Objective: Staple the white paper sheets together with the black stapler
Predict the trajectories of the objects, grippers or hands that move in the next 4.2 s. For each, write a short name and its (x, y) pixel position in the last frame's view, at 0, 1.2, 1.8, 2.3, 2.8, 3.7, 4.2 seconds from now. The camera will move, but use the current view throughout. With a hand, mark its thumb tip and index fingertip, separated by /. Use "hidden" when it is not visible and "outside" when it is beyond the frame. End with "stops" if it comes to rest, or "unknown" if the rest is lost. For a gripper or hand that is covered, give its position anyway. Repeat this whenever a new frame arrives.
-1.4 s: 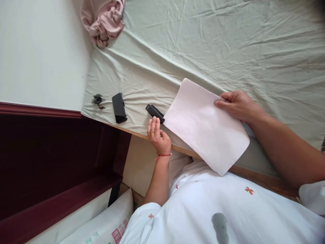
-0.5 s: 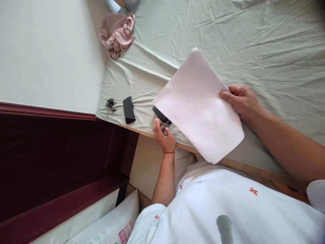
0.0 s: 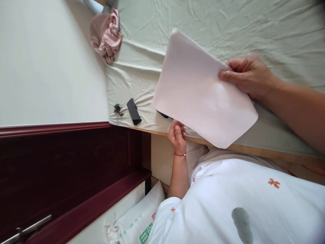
stack of white paper sheets: (201, 91) (205, 94) (204, 95) (198, 102) stops
left hand: (176, 126)/(180, 122) (184, 127)/(185, 135) (182, 126)/(185, 135) (180, 122)/(185, 130) (174, 123)/(180, 126) unknown
right hand: (217, 78)/(223, 80) (218, 80)/(221, 84) (217, 80)/(226, 85) (208, 89)/(223, 89) (209, 92)/(217, 88) (212, 88)/(220, 86) (210, 88)/(222, 84)

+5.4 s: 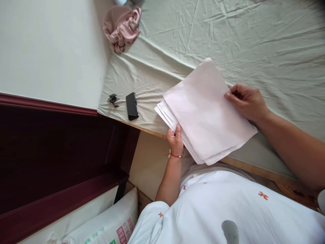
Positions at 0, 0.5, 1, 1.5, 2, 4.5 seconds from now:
stack of white paper sheets: (206, 113) (206, 117) (206, 118) (206, 119) (194, 121) (199, 109)
left hand: (178, 124)/(179, 123) (176, 124)/(179, 123) (178, 124)/(179, 124) (185, 123)/(182, 121) (176, 125)/(173, 123) (178, 134)/(171, 129)
right hand: (221, 97)/(228, 99) (220, 99)/(225, 101) (219, 103)/(222, 102) (219, 103)/(222, 103) (216, 106)/(220, 98) (227, 121)/(225, 104)

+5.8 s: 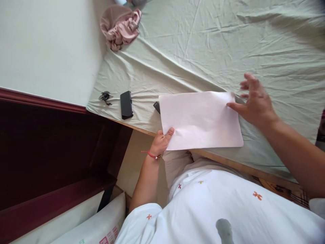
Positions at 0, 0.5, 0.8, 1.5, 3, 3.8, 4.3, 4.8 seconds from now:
stack of white paper sheets: (200, 121) (219, 138) (212, 137) (206, 125) (207, 119) (205, 115) (196, 110) (197, 112)
black stapler: (157, 107) (157, 107) (157, 107) (157, 107) (164, 110) (161, 111) hidden hidden
left hand: (174, 127)/(176, 130) (182, 130)/(172, 140) (178, 129)/(173, 136) (161, 123)/(160, 113) (162, 126)/(165, 112) (164, 128)/(175, 128) (180, 118)/(174, 118) (173, 117)/(173, 121)
right hand: (227, 104)/(240, 75) (210, 114)/(208, 102) unknown

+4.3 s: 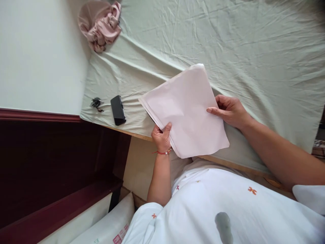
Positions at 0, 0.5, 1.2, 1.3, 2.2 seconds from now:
left hand: (171, 122)/(166, 121) (163, 122)/(165, 125) (157, 122)/(163, 124) (157, 121)/(164, 123) (164, 121)/(166, 120)

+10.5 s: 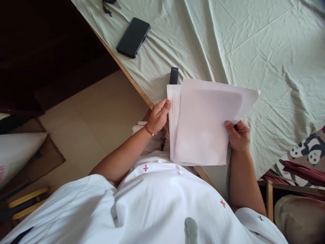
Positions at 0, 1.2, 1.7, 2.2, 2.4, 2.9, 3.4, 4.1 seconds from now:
right hand: (224, 122)/(224, 120) (226, 121)/(227, 124) (227, 120)/(228, 126) (226, 119)/(228, 126) (226, 119)/(226, 123) (227, 119)/(227, 120) (227, 120)/(227, 122) (227, 123)/(227, 124)

